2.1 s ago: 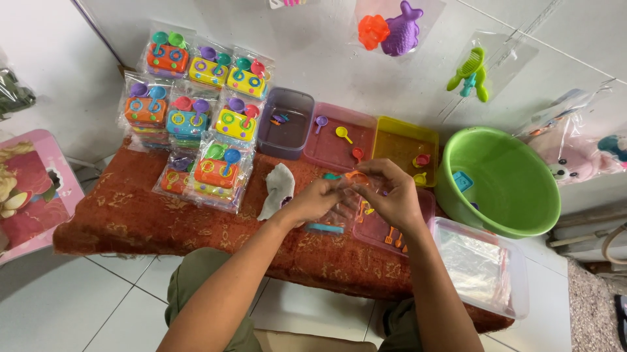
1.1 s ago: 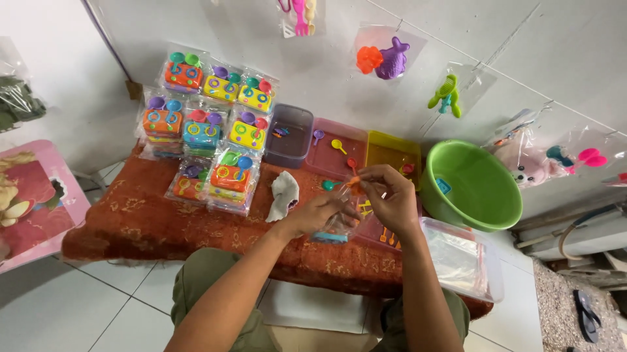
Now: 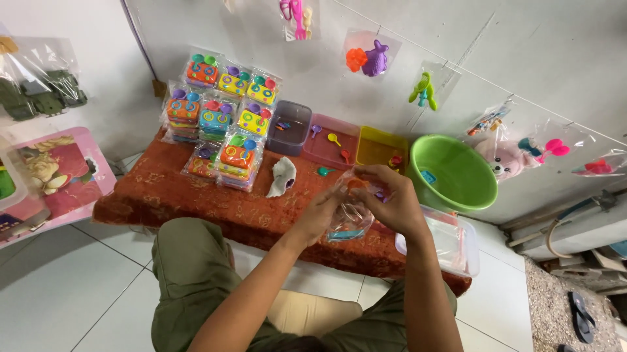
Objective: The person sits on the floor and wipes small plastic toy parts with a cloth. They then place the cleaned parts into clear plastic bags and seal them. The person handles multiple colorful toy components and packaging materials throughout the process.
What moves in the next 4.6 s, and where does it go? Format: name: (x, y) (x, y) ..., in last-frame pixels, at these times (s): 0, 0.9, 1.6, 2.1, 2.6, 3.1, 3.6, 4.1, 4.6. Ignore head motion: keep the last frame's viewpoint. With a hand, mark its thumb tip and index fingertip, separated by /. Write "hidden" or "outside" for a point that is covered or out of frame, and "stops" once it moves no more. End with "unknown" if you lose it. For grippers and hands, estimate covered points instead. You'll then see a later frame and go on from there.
clear plastic bag with blue toy stove: (350, 209) (352, 218) (334, 209) (302, 202) (278, 175) (288, 179) (316, 209) (335, 232) (339, 237)
orange toy pan: (356, 185) (363, 210) (326, 213) (306, 210) (288, 194) (293, 202) (319, 236) (334, 254) (341, 257)
teal green toy pan: (322, 171) (322, 171) (322, 171) (322, 171) (327, 170) (334, 167) (343, 165) (363, 184) (355, 199)
left hand: (350, 190)/(358, 187) (349, 191)/(362, 198) (326, 227)/(326, 215) (300, 215)/(303, 215) (282, 198)/(282, 198) (287, 203)/(290, 201) (309, 237)/(313, 234) (324, 253)/(328, 250) (334, 253)/(338, 250)
right hand: (356, 195)/(355, 173) (364, 199)/(377, 171) (324, 210)/(334, 190) (311, 204)/(314, 196) (315, 180)/(314, 175) (329, 186)/(323, 175) (352, 158)/(342, 163) (357, 187)/(361, 180) (354, 203)/(359, 198)

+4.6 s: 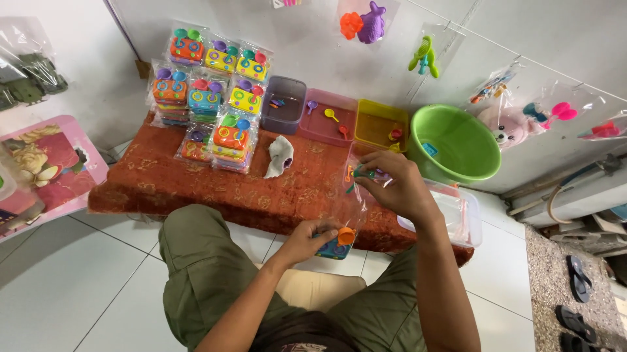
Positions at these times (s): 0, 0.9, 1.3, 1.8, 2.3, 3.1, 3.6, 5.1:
teal green toy pan: (360, 175) (353, 186) (365, 173) (370, 170) (377, 167) (359, 179) (341, 219) (341, 228)
left hand: (339, 232)/(343, 229) (334, 230)/(337, 222) (331, 227)/(336, 224) (330, 229)/(331, 221) (333, 231)/(332, 221) (333, 233)/(334, 219) (335, 228)/(335, 214) (336, 250)/(339, 240)
right hand: (359, 180)/(364, 174) (356, 189)/(352, 179) (365, 177)/(365, 164) (373, 168)/(370, 157) (382, 164)/(377, 156) (364, 174)/(358, 168) (388, 168)/(390, 143) (350, 224)/(352, 223)

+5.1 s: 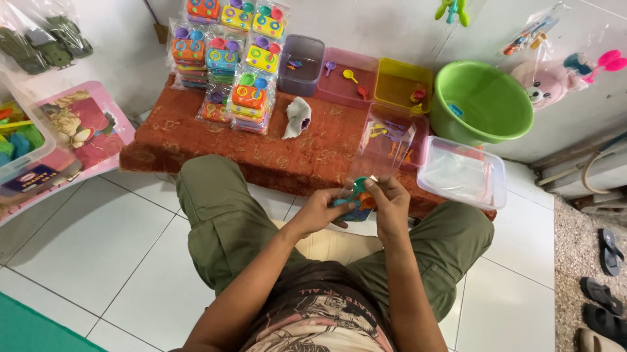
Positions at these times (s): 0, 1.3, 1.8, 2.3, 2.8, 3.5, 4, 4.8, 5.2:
clear plastic bag with blue toy stove: (370, 171) (373, 168) (376, 167) (374, 170) (374, 163) (361, 163) (357, 173) (354, 173) (342, 154)
orange toy pan: (366, 199) (364, 200) (362, 198) (360, 197) (364, 196) (358, 184) (358, 178) (360, 172) (353, 150)
teal green toy pan: (360, 185) (343, 198) (342, 196) (343, 197) (345, 193) (343, 183) (343, 177) (342, 173) (333, 150)
left hand: (354, 207)/(357, 198) (358, 216)/(358, 197) (353, 194)/(359, 189) (352, 181)/(356, 181) (348, 178)/(352, 175) (345, 175)/(343, 164) (344, 164)/(345, 162) (341, 158)/(342, 154) (337, 133)/(336, 127)
right hand: (368, 182)/(370, 181) (370, 193)/(373, 195) (370, 192)/(374, 197) (374, 188)/(377, 186) (384, 185)/(387, 183) (371, 184)/(379, 176) (375, 173)/(378, 172) (373, 164)/(377, 161) (346, 168)/(358, 152)

